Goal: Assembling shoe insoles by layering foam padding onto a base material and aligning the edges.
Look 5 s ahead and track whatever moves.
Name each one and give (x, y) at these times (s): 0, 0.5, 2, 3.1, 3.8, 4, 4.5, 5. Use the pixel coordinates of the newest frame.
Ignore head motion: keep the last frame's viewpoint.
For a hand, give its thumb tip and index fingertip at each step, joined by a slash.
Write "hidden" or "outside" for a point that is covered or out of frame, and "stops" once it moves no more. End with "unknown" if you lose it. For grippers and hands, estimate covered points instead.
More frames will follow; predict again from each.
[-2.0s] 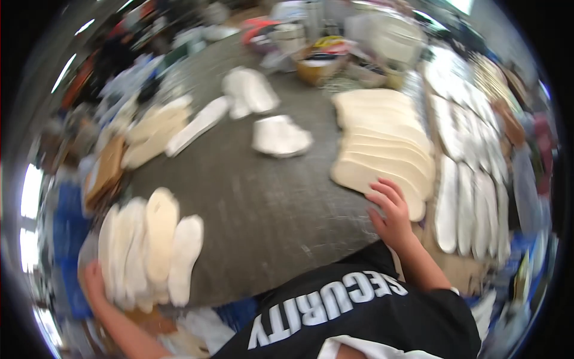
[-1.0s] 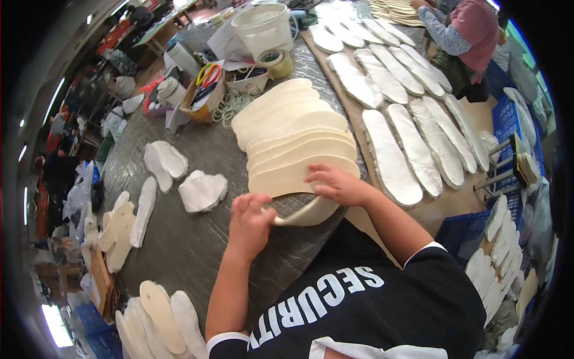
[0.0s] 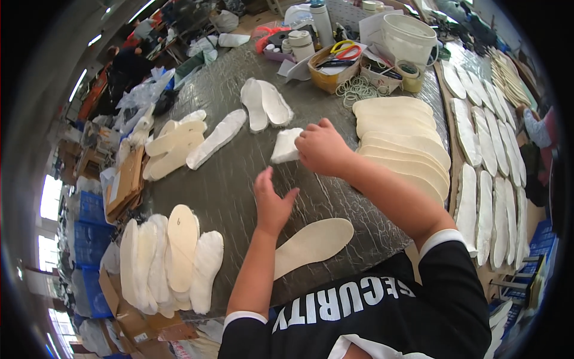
beige felt insole marked 6: (309, 245) (309, 245) (309, 245) (297, 261) (294, 226) stops
white fleece insole liner: (289, 145) (265, 180) (287, 225) (317, 204) stops
left hand: (294, 192)/(272, 171) (259, 193)/(241, 180) (257, 266)/(251, 262) (266, 309)/(262, 296) (280, 265)/(270, 225) (283, 265)/(275, 223) stops
right hand: (303, 154)/(306, 152) (265, 166)/(267, 162) (337, 215)/(333, 208) (312, 246)/(305, 218) (335, 216)/(325, 203) (339, 217)/(325, 207) stops

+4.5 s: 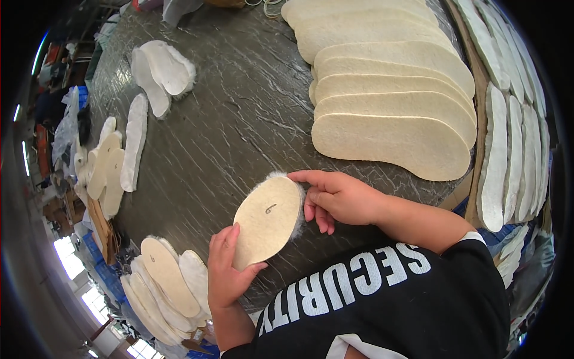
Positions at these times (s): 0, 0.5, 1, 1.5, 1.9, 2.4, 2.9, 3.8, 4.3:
beige felt insole marked 6: (265, 223) (266, 223) (282, 232) (288, 238) (289, 236) (282, 231) (281, 245) (282, 238) (283, 238)
white fleece insole liner: (283, 181) (283, 181) (271, 224) (277, 220) (279, 217) (273, 218) (277, 225) (265, 229) (261, 231)
left hand: (267, 267)/(237, 226) (267, 265)/(241, 224) (290, 262)/(266, 216) (258, 255)/(250, 249) (257, 241)/(252, 242) (248, 252)/(238, 242) (248, 244)/(250, 237) (257, 254)/(258, 253) (257, 257)/(256, 256)
right hand: (314, 198)/(290, 181) (317, 200)/(290, 180) (309, 242)/(259, 210) (335, 243)/(288, 200) (333, 246)/(297, 194) (304, 256)/(265, 222) (276, 249)/(267, 245) (266, 234)/(265, 227) (267, 234)/(265, 228)

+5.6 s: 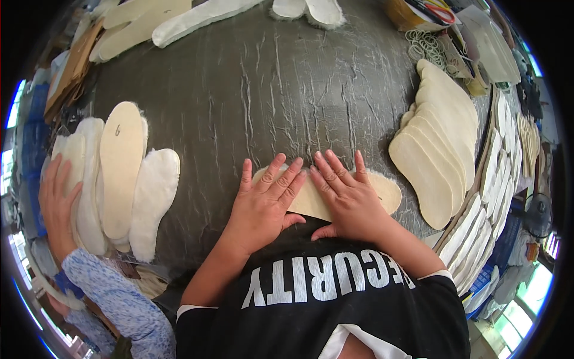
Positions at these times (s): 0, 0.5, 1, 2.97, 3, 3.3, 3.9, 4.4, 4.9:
beige felt insole marked 6: (321, 194) (337, 194) (339, 204) hidden hidden hidden hidden hidden hidden
white fleece insole liner: hidden (326, 205) (344, 225) hidden hidden hidden hidden hidden hidden
white fleece insole liner: hidden (459, 231) (459, 231) (459, 231) (459, 231) (465, 235) (353, 263) (332, 213) (341, 220)
left hand: (298, 223)/(303, 175) (289, 218)/(290, 178) (306, 215)/(308, 205) (298, 166)/(306, 156) (328, 178)/(338, 170) (385, 215)/(399, 210) (320, 212)/(327, 178) (261, 224)/(266, 206) (235, 214)/(239, 216)
right hand: (314, 239)/(314, 169) (344, 214)/(332, 193) (339, 215)/(321, 200) (429, 257)/(440, 255) (422, 262)/(435, 259) (451, 269)/(451, 270) (429, 303)/(438, 295) (367, 205)/(368, 196) (403, 192)/(425, 175)

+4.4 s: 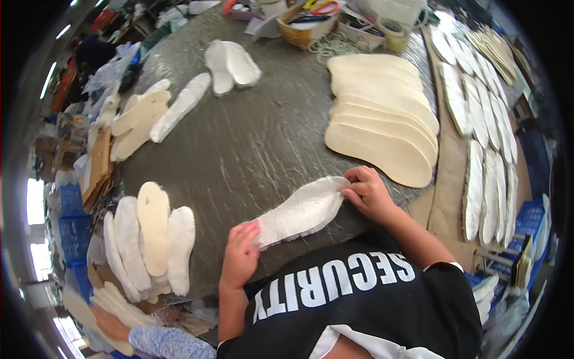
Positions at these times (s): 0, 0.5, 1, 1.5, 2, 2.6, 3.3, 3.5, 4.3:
white fleece insole liner: (296, 214) (297, 213) (317, 205) (317, 205) (317, 205) (306, 205) (309, 205) (302, 204) (307, 204)
beige felt insole marked 6: (380, 153) (380, 153) (383, 135) (442, 107) (326, 194) (272, 201) (266, 203) (242, 210) (325, 178)
left hand: (260, 246)/(257, 230) (239, 244)/(241, 243) (261, 215)/(260, 208) (336, 135)/(337, 128) (305, 216)/(316, 198) (252, 202)/(284, 194) (245, 186)/(279, 186) (231, 234)/(247, 206) (323, 188)/(318, 173)
right hand: (342, 201)/(339, 192) (371, 175)/(377, 148) (395, 135)/(396, 135) (458, 114)/(451, 114) (311, 164)/(291, 158) (338, 206)/(329, 204) (334, 185)/(334, 179) (341, 187)/(339, 187) (331, 201)/(335, 206)

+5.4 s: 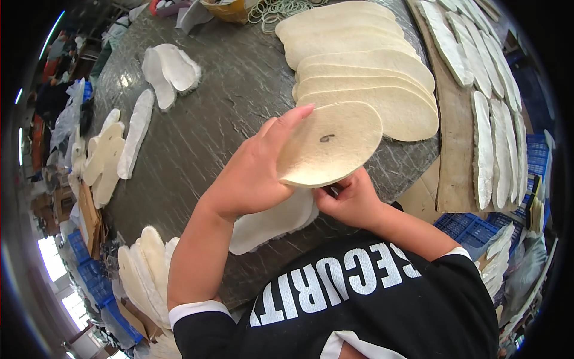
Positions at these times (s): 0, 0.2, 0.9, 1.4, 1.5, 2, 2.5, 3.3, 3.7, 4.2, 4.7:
white fleece insole liner: (276, 220) (278, 215) (296, 197) (313, 201) (312, 204) (306, 209) (362, 194) stops
beige felt insole marked 6: (321, 148) (310, 143) (237, 137) (258, 220) (261, 224) (211, 241) (307, 211) (312, 207) (315, 205) (319, 203) (318, 202)
left hand: (300, 178)/(309, 111) (290, 179)/(295, 111) (261, 178)/(220, 111) (266, 263)/(243, 206) (264, 267)/(245, 211) (193, 256)/(209, 225) (310, 255)/(279, 189) unknown
right hand: (312, 191)/(306, 182) (314, 190)/(312, 189) (351, 180)/(346, 187) (364, 189)/(362, 181) (371, 185)/(366, 180) (357, 192)/(354, 177) (369, 180)/(358, 170) (363, 182)/(349, 180) (364, 182)/(349, 179) (372, 180)/(368, 158) (299, 14)/(300, 9)

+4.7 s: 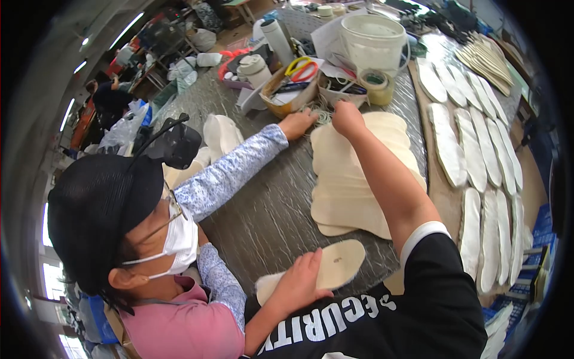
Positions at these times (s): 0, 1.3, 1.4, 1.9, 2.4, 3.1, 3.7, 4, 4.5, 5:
white fleece insole liner: (267, 284) (296, 265) (298, 263) (271, 269) (278, 268) (254, 275) (253, 271) (271, 267) (281, 253) (293, 256)
bunch of pale rubber bands: (336, 111) (161, 238) stops
left hand: (328, 295)/(318, 250) (307, 299)/(301, 248) (295, 297)/(287, 256) (266, 275)/(267, 267) (270, 275)/(272, 274) (264, 275)/(269, 274) (257, 278)/(264, 275) (268, 289)/(258, 277) (288, 274)/(283, 263) (282, 271)/(282, 270)
right hand: (332, 115)/(334, 110) (332, 283)/(314, 247) (335, 286)/(317, 249) (287, 287)/(278, 274) (294, 274)/(293, 270) (296, 266)/(296, 262) (294, 269)/(292, 261) (302, 273)/(298, 259) (314, 259)/(305, 250) (338, 274)/(343, 275)

